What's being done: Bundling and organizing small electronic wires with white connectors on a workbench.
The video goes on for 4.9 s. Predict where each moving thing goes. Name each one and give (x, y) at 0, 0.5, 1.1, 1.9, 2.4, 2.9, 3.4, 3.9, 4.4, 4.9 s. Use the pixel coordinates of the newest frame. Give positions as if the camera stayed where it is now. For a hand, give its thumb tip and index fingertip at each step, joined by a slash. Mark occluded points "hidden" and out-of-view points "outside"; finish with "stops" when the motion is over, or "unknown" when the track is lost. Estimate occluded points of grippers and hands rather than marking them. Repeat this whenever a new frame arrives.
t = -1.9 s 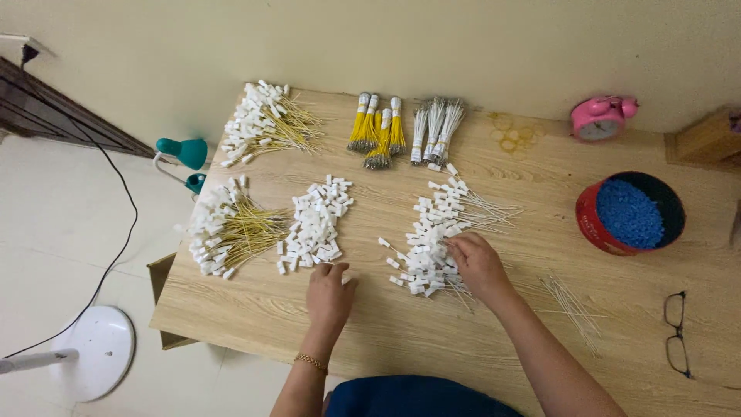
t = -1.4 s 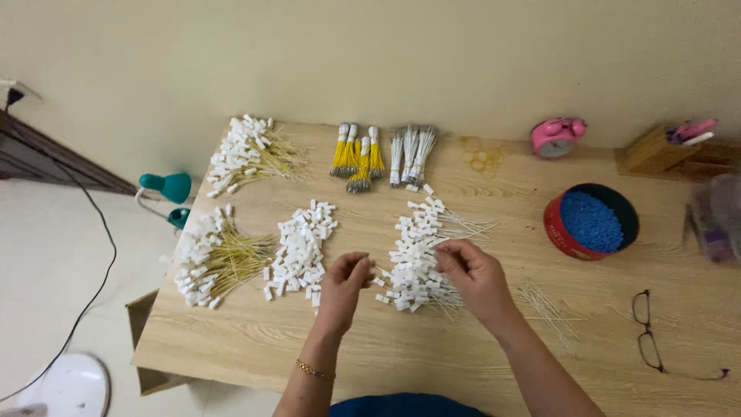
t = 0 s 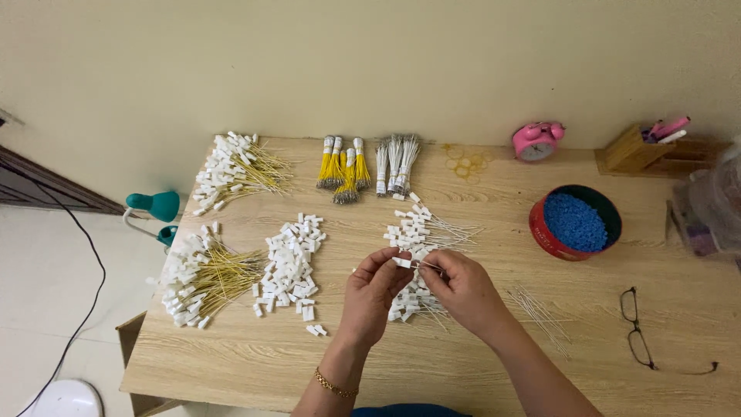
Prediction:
small white connector: (321, 329) (321, 329) (312, 331) (398, 270) (399, 271) (408, 272) (415, 268) (424, 260) hidden hidden
left hand: (390, 261)/(398, 252) (392, 267)/(398, 260) (324, 341)/(313, 326) (397, 270)/(395, 254) (390, 269)/(395, 255) (394, 270)/(399, 261) (400, 273)/(402, 264) (407, 270)/(408, 262) (416, 274)/(415, 265) (388, 297)/(384, 286)
right hand: (422, 273)/(424, 273) (414, 273)/(419, 272) (416, 273)/(418, 263) (423, 281)/(427, 277) (423, 282)/(430, 279) (423, 282)/(425, 276) (423, 277)/(426, 272) (430, 272)/(433, 269) (514, 308)/(523, 288) (552, 334)/(559, 332)

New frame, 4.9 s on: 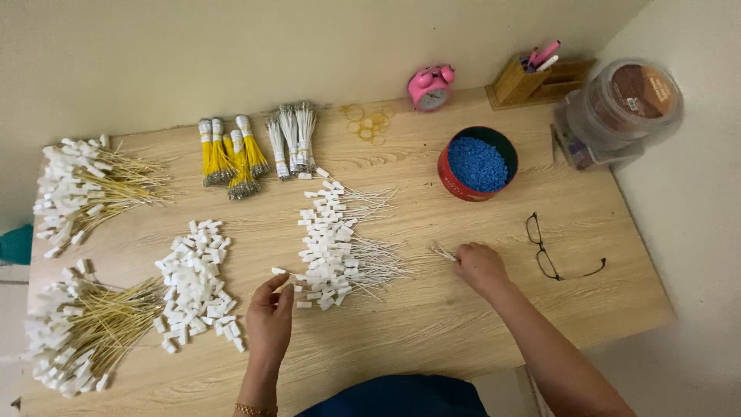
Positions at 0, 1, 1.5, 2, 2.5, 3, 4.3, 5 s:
bunch of thin white wires: (449, 256) (319, 324) (319, 303) (328, 289) (279, 338) (306, 283) (295, 308) (351, 245)
small white connector: (240, 345) (240, 345) (224, 351) (220, 349) (232, 344) (268, 302) (290, 300) (290, 292)
small white connector: hidden hidden hidden hidden (194, 350) (194, 350) (194, 350) (226, 322)
left hand: (290, 288)/(285, 277) (307, 303)/(327, 289) (224, 352)/(199, 355) (229, 347)/(212, 345) (235, 344)/(227, 333) (258, 309)/(261, 295) (278, 304)/(280, 295) (248, 314)/(251, 302)
right hand: (457, 267)/(463, 263) (328, 333)/(328, 334) (320, 308)/(330, 312) (328, 293)/(340, 291) (279, 343)/(285, 341) (305, 286)/(312, 289) (298, 307)/(309, 296) (355, 246)/(357, 242)

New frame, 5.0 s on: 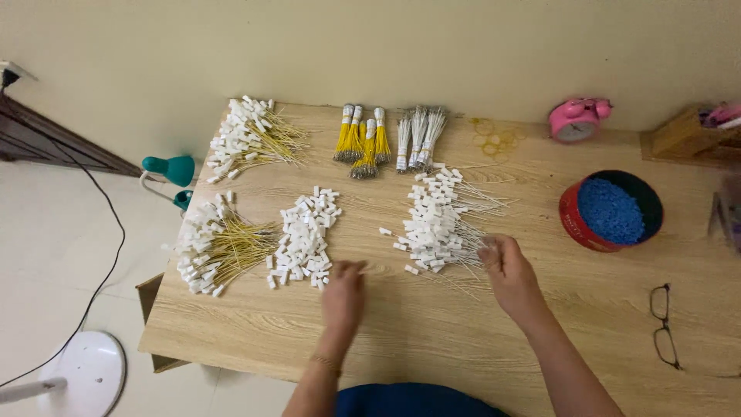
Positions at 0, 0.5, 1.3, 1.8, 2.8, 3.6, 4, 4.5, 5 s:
bunch of thin white wires: (490, 244) (457, 259) (455, 260) (454, 262) (460, 263) (446, 262) (438, 272) (445, 252) (452, 263)
small white connector: (337, 276) (349, 269) (425, 264) (419, 255) (414, 254) (422, 260) (419, 269) hidden hidden
small white connector: hidden hidden (325, 285) (325, 285) (325, 285) (325, 285) (325, 285) (324, 278) (431, 275)
left hand: (359, 275)/(364, 266) (357, 267)/(353, 260) (421, 258)/(429, 263) (408, 256)/(414, 243) (406, 255)/(410, 245) (413, 261)/(418, 252) (376, 270)/(365, 262) (331, 280)/(320, 270) (425, 261)/(429, 262)
right hand: (483, 248)/(482, 247) (451, 263)/(448, 267) (440, 264)/(439, 259) (440, 266)/(444, 265) (451, 266)/(457, 259) (435, 269)/(440, 263) (435, 275)/(436, 273) (442, 259)/(446, 258) (440, 267)/(437, 263)

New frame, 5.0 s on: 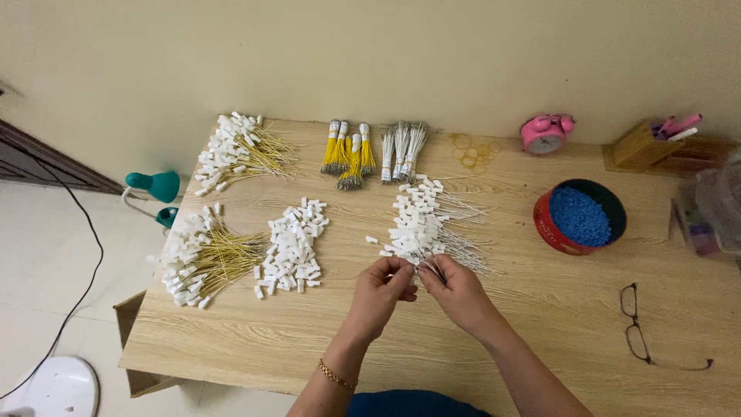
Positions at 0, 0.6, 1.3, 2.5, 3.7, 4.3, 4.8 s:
small white connector: hidden hidden hidden (296, 286) (408, 266) stops
left hand: (408, 267)/(412, 269) (394, 263)/(402, 252) (398, 266)/(404, 257) (307, 296)/(312, 286) (405, 264)/(408, 266) (393, 263)/(400, 260) (394, 267)/(400, 264)

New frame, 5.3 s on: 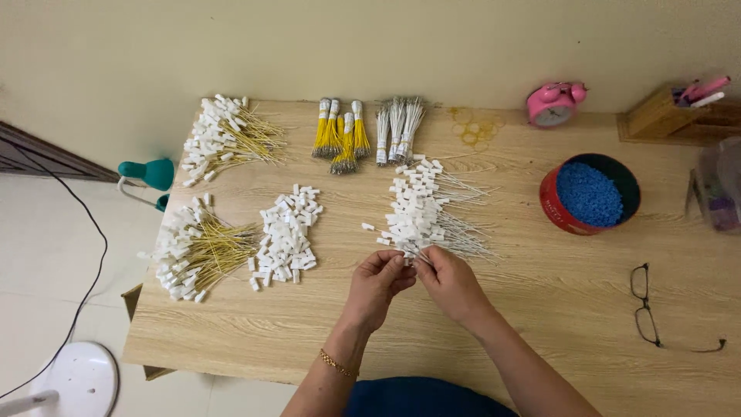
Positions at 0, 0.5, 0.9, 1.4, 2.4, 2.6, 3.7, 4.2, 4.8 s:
bunch of thin white wires: (423, 257) (416, 259) (415, 265) (431, 247) (440, 259) (439, 258) (430, 258) (417, 268) (439, 249)
small white connector: (408, 261) (401, 263) (402, 272) (404, 294) stops
small white connector: hidden hidden hidden (288, 281) (401, 251) (404, 252) (405, 258) (407, 269) (437, 285)
left hand: (397, 258)/(402, 256) (395, 260)/(399, 259) (395, 269)/(399, 268) (303, 280)/(299, 277) (390, 252)/(393, 241) (392, 252)/(396, 242) (397, 259)/(400, 251) (382, 269)/(375, 257) (315, 277)/(310, 271)
right hand: (416, 262)/(423, 265) (409, 266)/(416, 267) (409, 268)/(416, 271) (427, 254)/(425, 249) (423, 263)/(426, 267) (423, 261)/(424, 263) (418, 263)/(429, 270) (410, 273)/(418, 278) (431, 258)/(433, 243)

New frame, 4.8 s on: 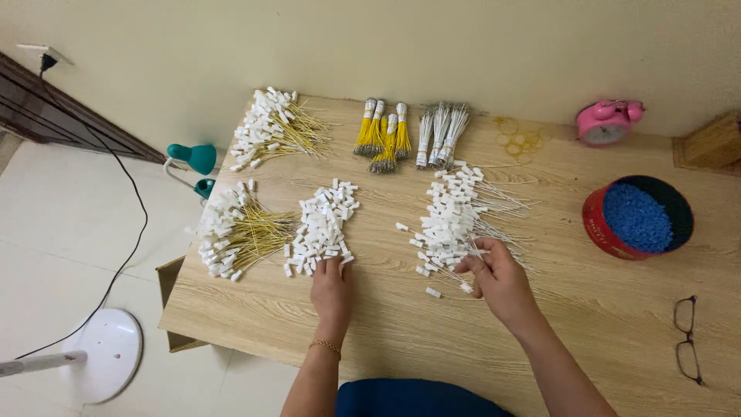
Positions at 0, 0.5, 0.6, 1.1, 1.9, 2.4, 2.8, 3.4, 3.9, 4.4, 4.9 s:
bunch of thin white wires: (477, 250) (475, 254) (476, 252) (478, 255) (479, 259) (461, 259) (468, 243) (483, 252) (487, 252) (484, 254) (478, 259)
small white connector: (336, 262) (344, 252) (349, 249) (444, 250) (448, 254) (441, 256) hidden hidden hidden hidden hidden
small white connector: hidden hidden (361, 260) (361, 260) (361, 260) (361, 260) (350, 260) (449, 248) (464, 257) (454, 247) (460, 249)
left hand: (347, 265)/(342, 259) (355, 258)/(351, 252) (356, 253)/(354, 247) (430, 243)/(444, 244) (435, 245)/(446, 249) (426, 250)/(433, 250) (352, 269)/(352, 260) (443, 249)/(445, 240) (448, 250)/(454, 249) (432, 240)/(441, 233) (437, 244)/(443, 241)
right hand: (469, 258)/(470, 243) (463, 259)/(460, 258) (463, 258)/(460, 257) (467, 260)/(469, 256) (466, 266)/(468, 264) (455, 264)/(457, 263) (466, 246)/(462, 243) (466, 257)/(463, 254) (468, 255)/(467, 255) (467, 258)/(466, 256) (464, 260)/(467, 253)

